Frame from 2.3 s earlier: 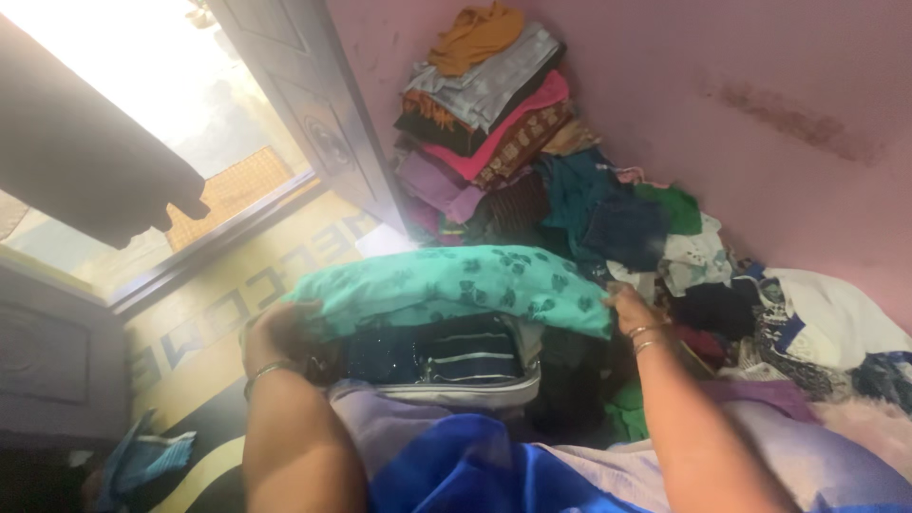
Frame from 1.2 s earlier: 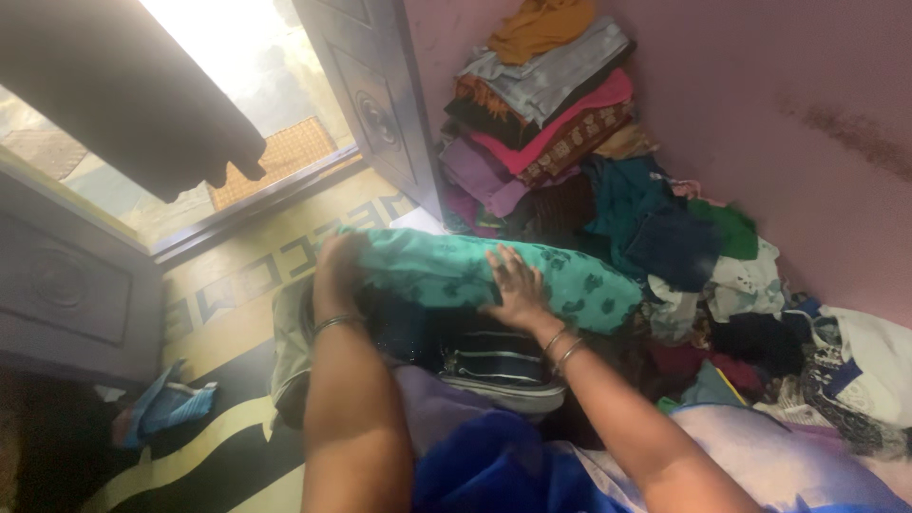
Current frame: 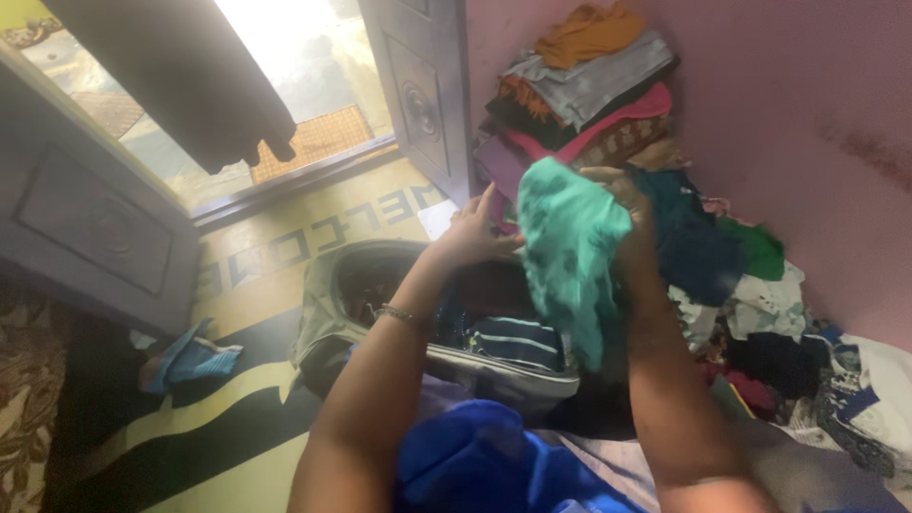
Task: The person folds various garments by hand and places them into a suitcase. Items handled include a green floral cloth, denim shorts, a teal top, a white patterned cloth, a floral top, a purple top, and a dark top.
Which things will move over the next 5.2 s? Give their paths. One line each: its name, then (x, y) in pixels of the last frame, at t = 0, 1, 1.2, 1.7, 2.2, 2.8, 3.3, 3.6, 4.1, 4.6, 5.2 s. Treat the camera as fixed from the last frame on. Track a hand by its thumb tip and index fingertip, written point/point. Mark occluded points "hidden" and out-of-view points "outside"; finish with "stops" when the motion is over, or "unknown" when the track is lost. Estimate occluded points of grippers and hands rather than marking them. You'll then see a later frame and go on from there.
green floral cloth: (570, 256) (528, 278) (526, 284) (507, 264) (476, 245) (502, 271) (408, 307) (408, 306) (381, 306) (402, 328) (414, 319)
left hand: (519, 246)/(490, 185) (476, 252)/(469, 256) (486, 245)/(501, 227) (476, 212)/(474, 179) (439, 168)/(432, 145) (387, 301)/(384, 307) (380, 284)/(378, 289) (366, 298)/(362, 302) stops
right hand: (604, 189)/(588, 180) (525, 228)/(518, 213) (530, 221)/(530, 202) (547, 210)/(544, 190) (514, 259)/(504, 242) (518, 237)/(511, 215) (424, 304)/(425, 291) (429, 305)/(429, 292) (395, 310)/(387, 286) (396, 304)/(392, 284) (382, 359)/(368, 345)

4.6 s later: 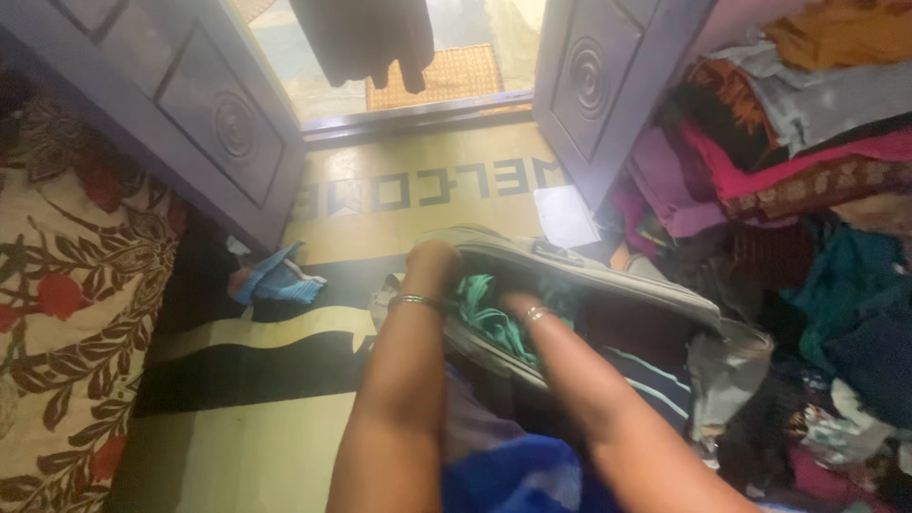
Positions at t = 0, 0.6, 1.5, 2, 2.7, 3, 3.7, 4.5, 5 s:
green floral cloth: (492, 313) (511, 312) (499, 278) stops
denim shorts with red drawstring: (876, 363) (876, 363) (876, 363) (876, 363) (876, 363) (869, 342) outside outside outside
left hand: (465, 275)/(457, 272) (472, 276)/(463, 271) (664, 336)/(655, 315) (715, 354)/(718, 334) (664, 350)/(667, 347) (719, 373)/(716, 359) outside outside outside
right hand: (491, 282)/(493, 258) (461, 336)/(451, 316) (715, 354)/(705, 345) (845, 398)/(835, 397) (794, 389)/(825, 368) (860, 352)/(878, 339) outside outside outside

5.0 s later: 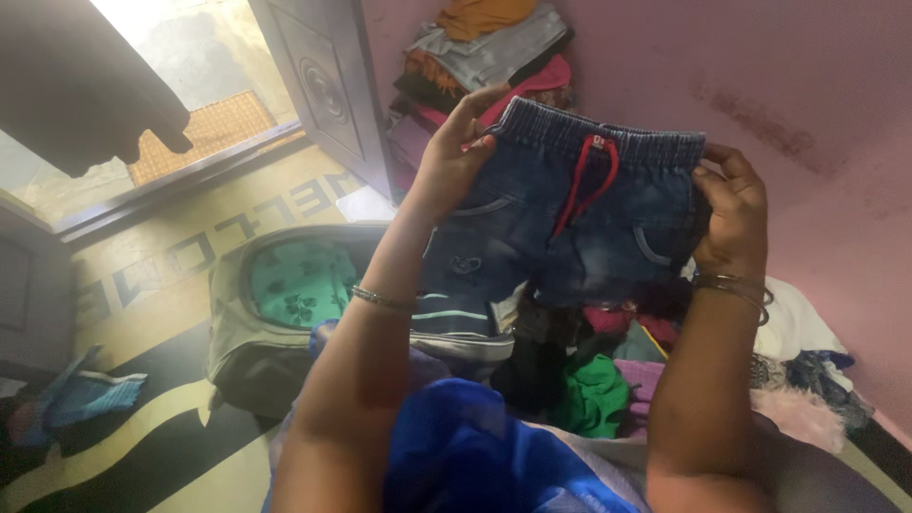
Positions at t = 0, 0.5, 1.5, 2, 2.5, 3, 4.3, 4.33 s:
denim shorts with red drawstring: (577, 207) (575, 185) (508, 268) (426, 291) (411, 289) (442, 279) stops
left hand: (497, 145)/(500, 96) (565, 183)/(568, 132) (503, 211)/(490, 162) (438, 270)/(432, 251) (388, 249)/(382, 247) (387, 225)/(386, 207) (481, 258)/(475, 254) (484, 259)/(479, 254)
right hand: (698, 171)/(692, 146) (604, 196)/(622, 137) (531, 201)/(560, 141) (469, 258)/(473, 200) (443, 275)/(458, 249) (454, 249)/(464, 223) (538, 263)/(535, 263) (550, 265)/(547, 266)

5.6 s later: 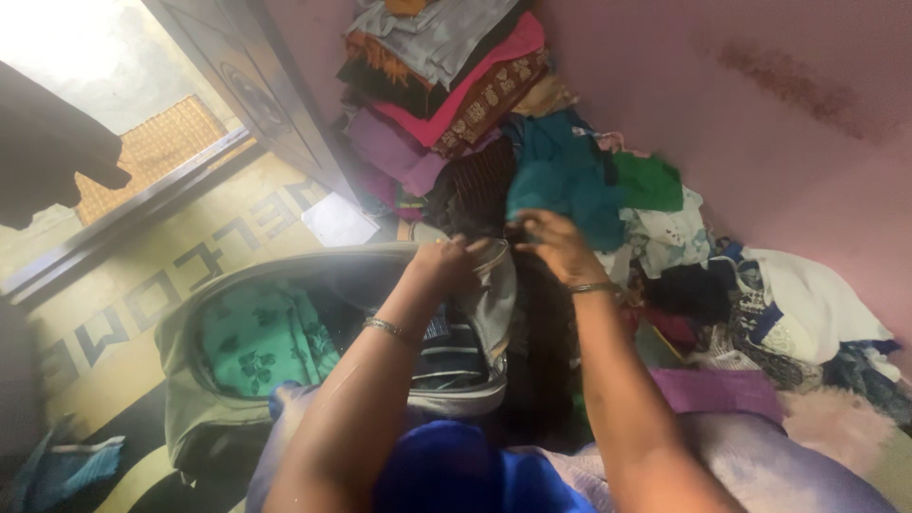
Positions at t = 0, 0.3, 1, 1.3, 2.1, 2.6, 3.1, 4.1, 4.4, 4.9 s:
teal top: (563, 202) (517, 226) (452, 334) (546, 281) (513, 382) (516, 369) (505, 374) (669, 303) (676, 280) (662, 297)
left hand: (482, 287)/(483, 249) (492, 265)/(486, 222) (479, 202)/(476, 193) (443, 177)/(446, 179) (540, 302)/(556, 291) (461, 272)/(461, 276) (465, 262)/(466, 265) (480, 317)/(482, 287) (458, 241)/(446, 240) (478, 269)/(477, 258)
right hand: (531, 224)/(521, 215) (499, 271)/(473, 248) (530, 444)/(486, 360) (856, 265)/(843, 204) (571, 248)/(556, 287) (644, 247)/(604, 272) (579, 320)/(576, 303) outside outside (869, 192)/(882, 216)

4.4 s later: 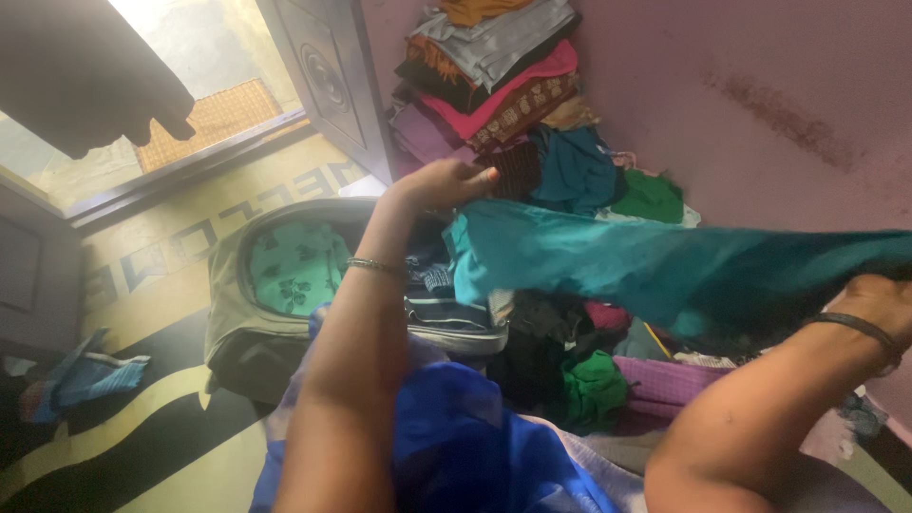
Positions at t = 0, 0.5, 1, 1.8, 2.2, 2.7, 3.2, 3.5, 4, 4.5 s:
teal top: (663, 268) (651, 262) (614, 259) (697, 275) (609, 251) (529, 271) (586, 246) (635, 243) (655, 247) (641, 235)
left hand: (497, 185)/(483, 191) (504, 221)/(503, 216) (564, 308)/(569, 293) (540, 228)/(525, 240) (555, 207)/(541, 193) (567, 200)/(574, 171) (537, 236)/(557, 201) (553, 225)/(563, 202) (561, 243)/(579, 244) (553, 205)/(548, 183)
right hand: (911, 236)/(907, 245) (810, 182)/(820, 203) (679, 175)/(675, 183) (883, 218)/(882, 214) (694, 203)/(695, 197) (559, 199)/(559, 190) (650, 169)/(653, 168) (748, 166)/(756, 166) (769, 169)/(776, 169) (763, 165)/(770, 165)

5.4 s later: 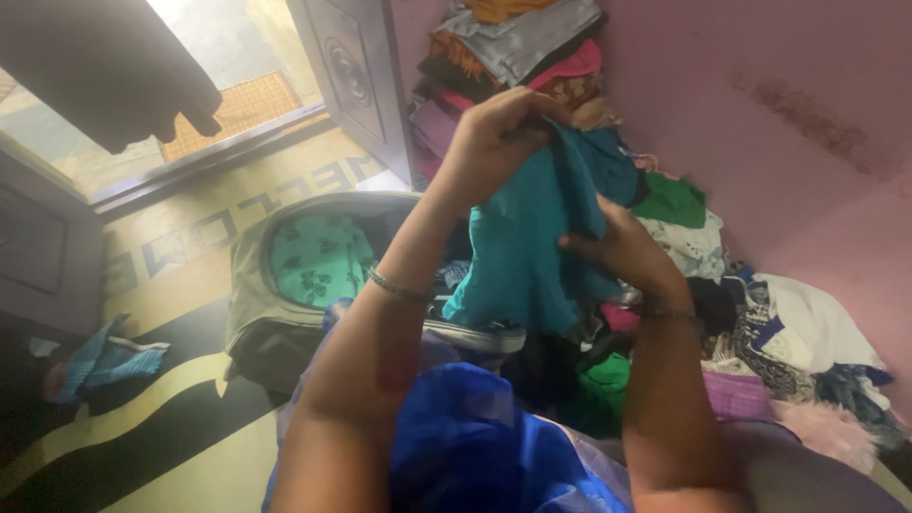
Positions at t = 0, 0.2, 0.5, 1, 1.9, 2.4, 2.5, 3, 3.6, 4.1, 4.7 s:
teal top: (530, 235) (526, 213) (520, 211) (596, 201) (527, 243) (450, 217) (453, 214) (447, 212) (401, 284) (401, 273) (390, 274)
left hand: (544, 138)/(562, 115) (494, 110)/(504, 87) (477, 111)/(480, 82) (568, 276)/(595, 257) (503, 238)/(505, 222) (431, 194)/(448, 156) (441, 193)/(452, 157) (399, 179)/(408, 183) (390, 265)/(380, 259) (381, 259)/(378, 253) (504, 242)/(497, 241)
right hand: (567, 239)/(571, 199) (597, 204)/(597, 185) (595, 212)/(577, 196) (618, 170)/(633, 136) (610, 183)/(596, 174) (477, 242)/(477, 184) (450, 240)/(472, 168) (466, 207)/(462, 179) (424, 309)/(415, 295) (421, 328)/(410, 305) (518, 242)/(512, 242)

